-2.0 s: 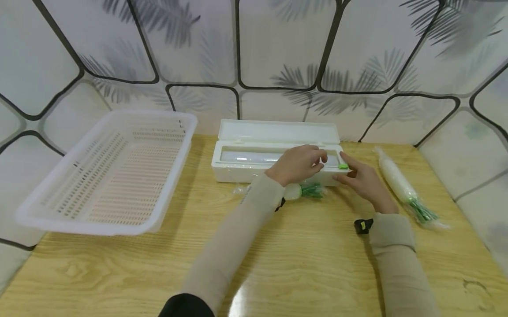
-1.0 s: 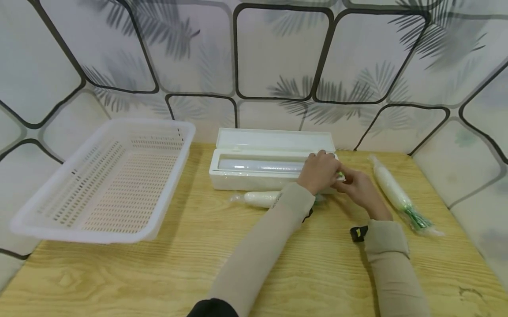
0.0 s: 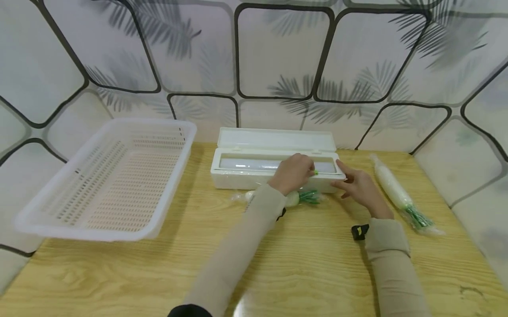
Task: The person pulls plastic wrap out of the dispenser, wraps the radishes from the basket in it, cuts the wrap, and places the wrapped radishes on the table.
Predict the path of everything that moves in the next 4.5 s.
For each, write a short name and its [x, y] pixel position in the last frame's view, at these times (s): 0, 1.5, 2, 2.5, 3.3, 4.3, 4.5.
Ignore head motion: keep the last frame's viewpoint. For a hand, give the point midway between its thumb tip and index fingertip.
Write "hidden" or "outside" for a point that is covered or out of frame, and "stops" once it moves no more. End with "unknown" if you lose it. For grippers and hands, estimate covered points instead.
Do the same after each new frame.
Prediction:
green slide cutter: [314, 173] [219, 168] stops
clear plastic wrap sheet: [262, 187] [262, 187] [262, 187] [278, 184] [276, 187] [275, 194] [277, 197]
left hand: [313, 174] [217, 167] [229, 169] [230, 170] [228, 170] [227, 183] [227, 193]
right hand: [333, 171] [334, 171] [337, 170] [332, 177] [336, 178] [340, 187] [341, 191]

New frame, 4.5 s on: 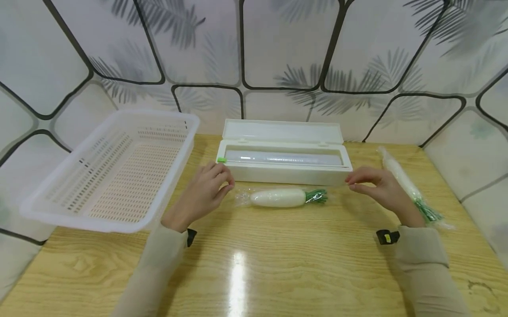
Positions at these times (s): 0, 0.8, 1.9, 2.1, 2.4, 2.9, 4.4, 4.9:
white radish with green leaves: [286, 197] [286, 197] [284, 185] [284, 185] [284, 187] [284, 192] [283, 209] [283, 209]
clear plastic wrap sheet: [287, 191] [285, 201] [285, 185] [285, 185] [285, 186] [285, 192] [284, 210] [284, 211]
left hand: [232, 187] [231, 207] [238, 182] [241, 185] [243, 187] [242, 192] [243, 206] [245, 209]
right hand: [348, 185] [340, 206] [334, 187] [327, 190] [326, 191] [327, 193] [328, 209] [327, 210]

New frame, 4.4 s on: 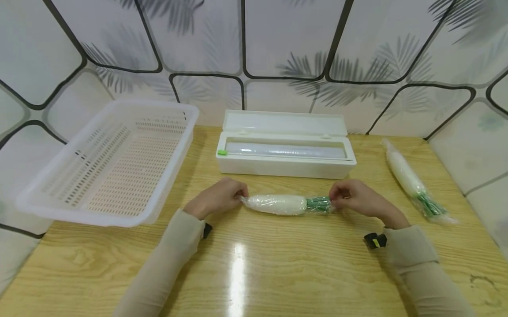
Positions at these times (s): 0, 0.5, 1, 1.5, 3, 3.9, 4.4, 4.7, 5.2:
white radish with green leaves: [286, 204] [286, 205] [286, 205] [286, 204] [306, 220] [304, 223] [314, 217] [339, 198] [375, 171]
clear plastic wrap sheet: [286, 204] [286, 205] [286, 205] [286, 204] [306, 221] [304, 225] [313, 219] [337, 200] [373, 170]
left hand: [244, 200] [246, 204] [248, 202] [249, 199] [294, 266] [269, 214] [275, 202] [284, 199] [310, 207]
right hand: [331, 203] [329, 204] [313, 199] [311, 207] [312, 185] [304, 212] [319, 206] [344, 194] [374, 177]

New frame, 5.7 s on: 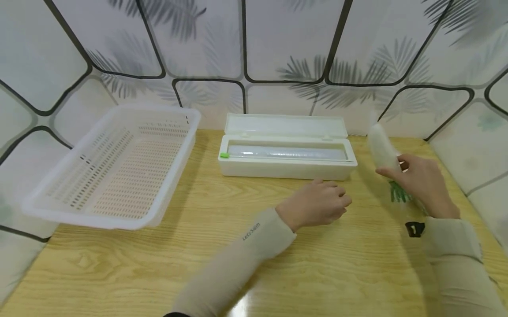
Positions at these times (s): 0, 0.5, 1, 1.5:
white radish with green leaves: [387, 161] [384, 173] [384, 177] [386, 178]
clear plastic wrap sheet: [387, 161] [384, 173] [384, 177] [386, 178]
left hand: [342, 206] [359, 210] [357, 215] [341, 209]
right hand: [384, 169] [385, 180] [386, 185] [392, 181]

